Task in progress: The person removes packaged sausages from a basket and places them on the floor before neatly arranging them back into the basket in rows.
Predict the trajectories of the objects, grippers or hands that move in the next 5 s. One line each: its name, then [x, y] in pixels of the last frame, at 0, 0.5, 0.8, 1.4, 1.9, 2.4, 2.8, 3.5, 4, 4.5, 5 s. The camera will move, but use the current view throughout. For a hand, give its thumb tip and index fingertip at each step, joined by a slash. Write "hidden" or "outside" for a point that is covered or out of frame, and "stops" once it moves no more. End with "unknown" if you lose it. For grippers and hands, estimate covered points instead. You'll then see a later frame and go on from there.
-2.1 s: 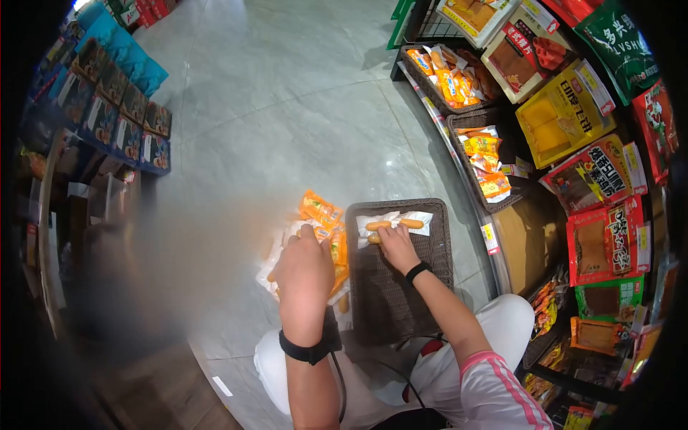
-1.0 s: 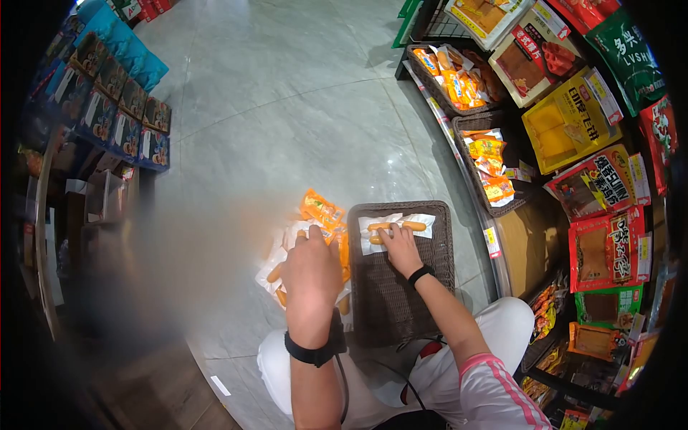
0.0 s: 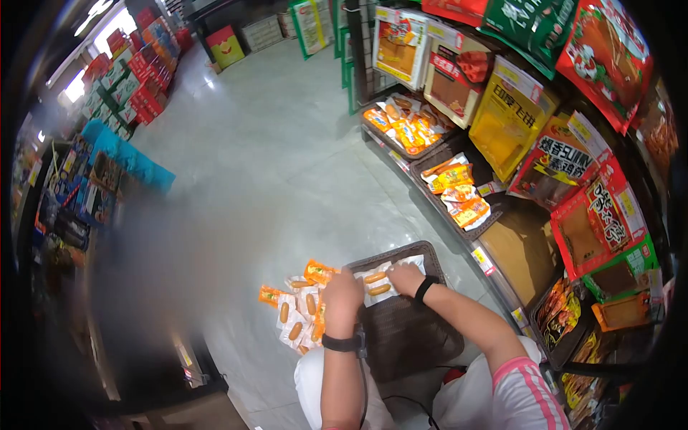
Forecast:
white-wrapped sausage pack: hidden hidden hidden [337, 292] [401, 269] [408, 278] stops
white-wrapped sausage pack: hidden hidden [311, 302] [313, 302] [365, 309] [368, 310] [367, 310] [383, 307] stops
white-wrapped sausage pack: hidden hidden hidden hidden hidden hidden hidden hidden hidden [321, 321] [349, 319]
left hand: [363, 278]/[348, 275] [353, 289]/[340, 282] [336, 312]/[320, 302] [308, 308]/[308, 302] [358, 312]/[358, 306] [361, 310]/[360, 307] [360, 313]/[361, 308] [374, 302]/[373, 296] [336, 312]/[325, 307] [338, 334]/[323, 327] [341, 318]/[338, 319]
right hand: [394, 281]/[392, 276] [412, 289]/[409, 284] [378, 322]/[375, 319] [342, 300]/[340, 297] [410, 272]/[412, 268] [426, 287]/[424, 285] [408, 289]/[406, 284] [400, 301]/[399, 293] [391, 310]/[380, 300] [377, 320]/[372, 302] [360, 321]/[354, 316]

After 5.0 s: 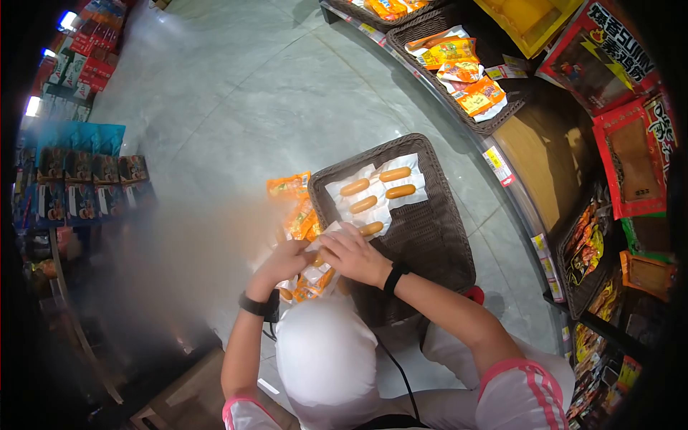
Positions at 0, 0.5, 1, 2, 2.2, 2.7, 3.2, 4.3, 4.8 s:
white-wrapped sausage pack: [321, 255] [355, 238] [407, 209] stops
white-wrapped sausage pack: hidden hidden hidden hidden [307, 219] [358, 259] [373, 248] hidden hidden
white-wrapped sausage pack: hidden hidden hidden hidden hidden hidden hidden [345, 228] [364, 249]
left hand: [310, 255]/[309, 254] [351, 248]/[353, 238] [313, 242]/[315, 234] [300, 227]/[291, 226] [307, 236]/[295, 231] [340, 266]/[340, 255] [296, 234]/[296, 225] [335, 214]/[333, 209] [363, 239]/[366, 235]
right hand: [335, 258]/[327, 251] [368, 252]/[363, 245] [410, 221]/[400, 210] [401, 217]/[394, 205] [372, 233]/[363, 222] [374, 257]/[369, 252] [382, 254]/[376, 248] [368, 239]/[357, 228] [376, 255]/[367, 245]

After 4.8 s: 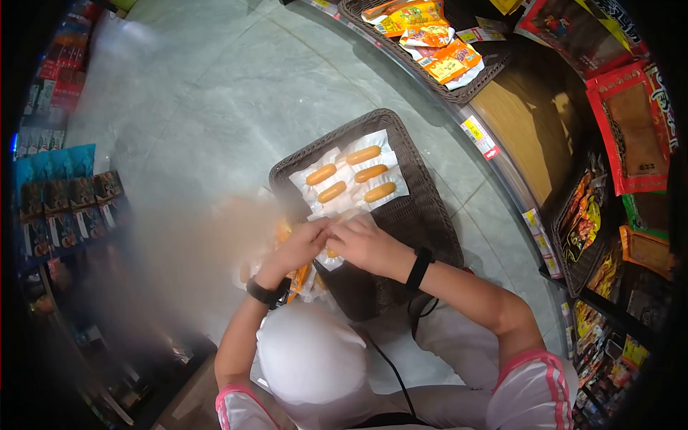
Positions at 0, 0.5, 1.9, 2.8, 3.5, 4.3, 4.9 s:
white-wrapped sausage pack: [334, 243] [397, 216] [390, 212] [389, 217] stops
white-wrapped sausage pack: hidden hidden hidden hidden hidden [283, 272] [349, 272]
left hand: [332, 232]/[336, 227] [349, 209]/[357, 192] [272, 259]/[267, 244] [363, 270]/[363, 247] [355, 264]/[355, 259] [290, 285]/[278, 282] [333, 277]/[334, 260]
right hand: [346, 250]/[336, 240] [401, 219]/[389, 209] [387, 220]/[381, 212] [393, 223]/[383, 219] [411, 315]/[405, 305] [383, 275]/[384, 272] [365, 261]/[363, 259]

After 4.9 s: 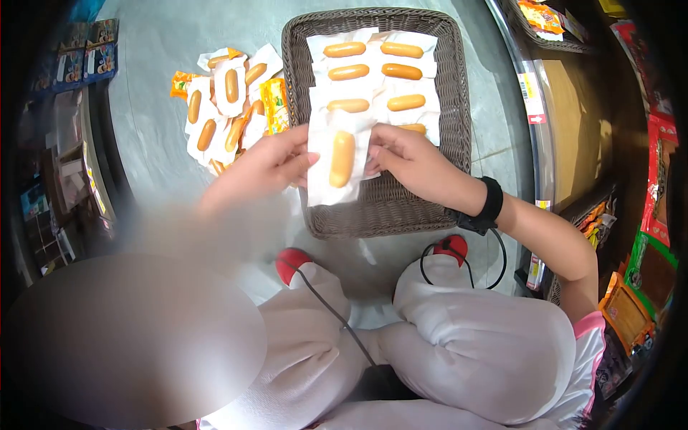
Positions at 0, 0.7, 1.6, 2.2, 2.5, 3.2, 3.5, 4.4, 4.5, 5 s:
white-wrapped sausage pack: [342, 158] [358, 136] [414, 154] stops
white-wrapped sausage pack: hidden hidden [287, 164] [281, 164] [290, 154] [354, 193] stops
white-wrapped sausage pack: hidden hidden hidden hidden hidden hidden [259, 116] [317, 79] [350, 126] [384, 170]
left hand: [319, 155]/[327, 136] [342, 149]/[345, 121] [296, 169]/[280, 163] [289, 179]/[273, 173] [293, 177]/[274, 163] [348, 198]/[350, 187] [280, 128]/[269, 129] [285, 134]/[292, 124] [312, 158]/[323, 147] [352, 199]/[368, 186]
right hand: [369, 153]/[366, 150] [379, 162]/[378, 132] [426, 159]/[418, 153] [422, 159]/[414, 151] [424, 155]/[417, 148] [422, 156]/[415, 147] [422, 155]/[415, 148] [409, 115]/[411, 106] [402, 112]/[406, 103] [395, 178]/[389, 160]

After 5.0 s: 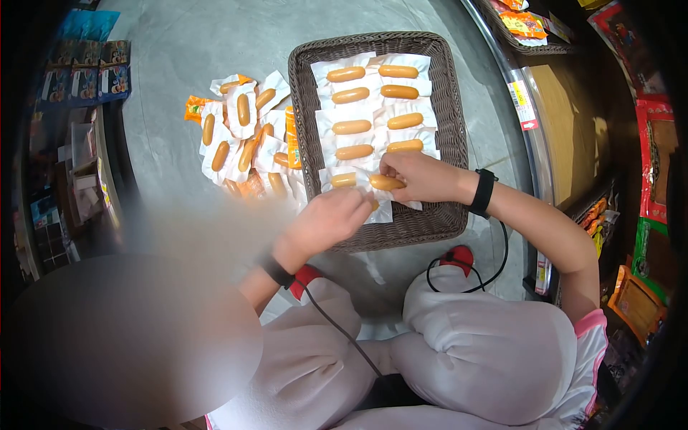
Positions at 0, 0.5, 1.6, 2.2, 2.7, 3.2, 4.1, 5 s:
white-wrapped sausage pack: [386, 183] [412, 194] stops
orange and white sausage pack: hidden [292, 132] [292, 146] [342, 151] [352, 174] [359, 183] [360, 188] [362, 166]
left hand: [357, 211]/[372, 198] [273, 146]/[274, 136] [297, 136]/[311, 136] [337, 164]/[333, 143] [346, 186]/[348, 167] [346, 196]/[352, 179] [278, 175]/[284, 157] [286, 175]/[297, 147]
right hand: [397, 191]/[390, 175] [418, 197]/[413, 193] [419, 197]/[413, 193] [417, 199]/[412, 194] [418, 200]/[415, 197] [420, 200]/[414, 196] [421, 203]/[410, 192] [394, 174]/[382, 161]

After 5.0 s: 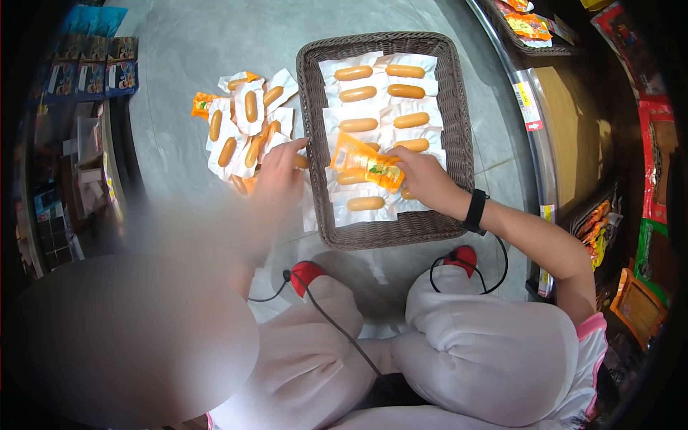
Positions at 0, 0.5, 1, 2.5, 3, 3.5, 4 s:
orange and white sausage pack: [368, 163] [363, 187] stops
orange and white sausage pack: [295, 159] [293, 159] [294, 161] [409, 169] [413, 177] stops
left hand: [293, 171]/[304, 143] [279, 170]/[286, 151] [286, 172]/[294, 152] [319, 168]/[318, 160] [343, 206]/[354, 192] [344, 213]/[366, 196] [346, 214]/[366, 197]
right hand: [399, 172]/[388, 158] [398, 191]/[383, 177] [396, 200]/[381, 187] [426, 191]/[418, 172] [427, 194]/[418, 183] [426, 209]/[423, 204] [429, 219]/[430, 218]

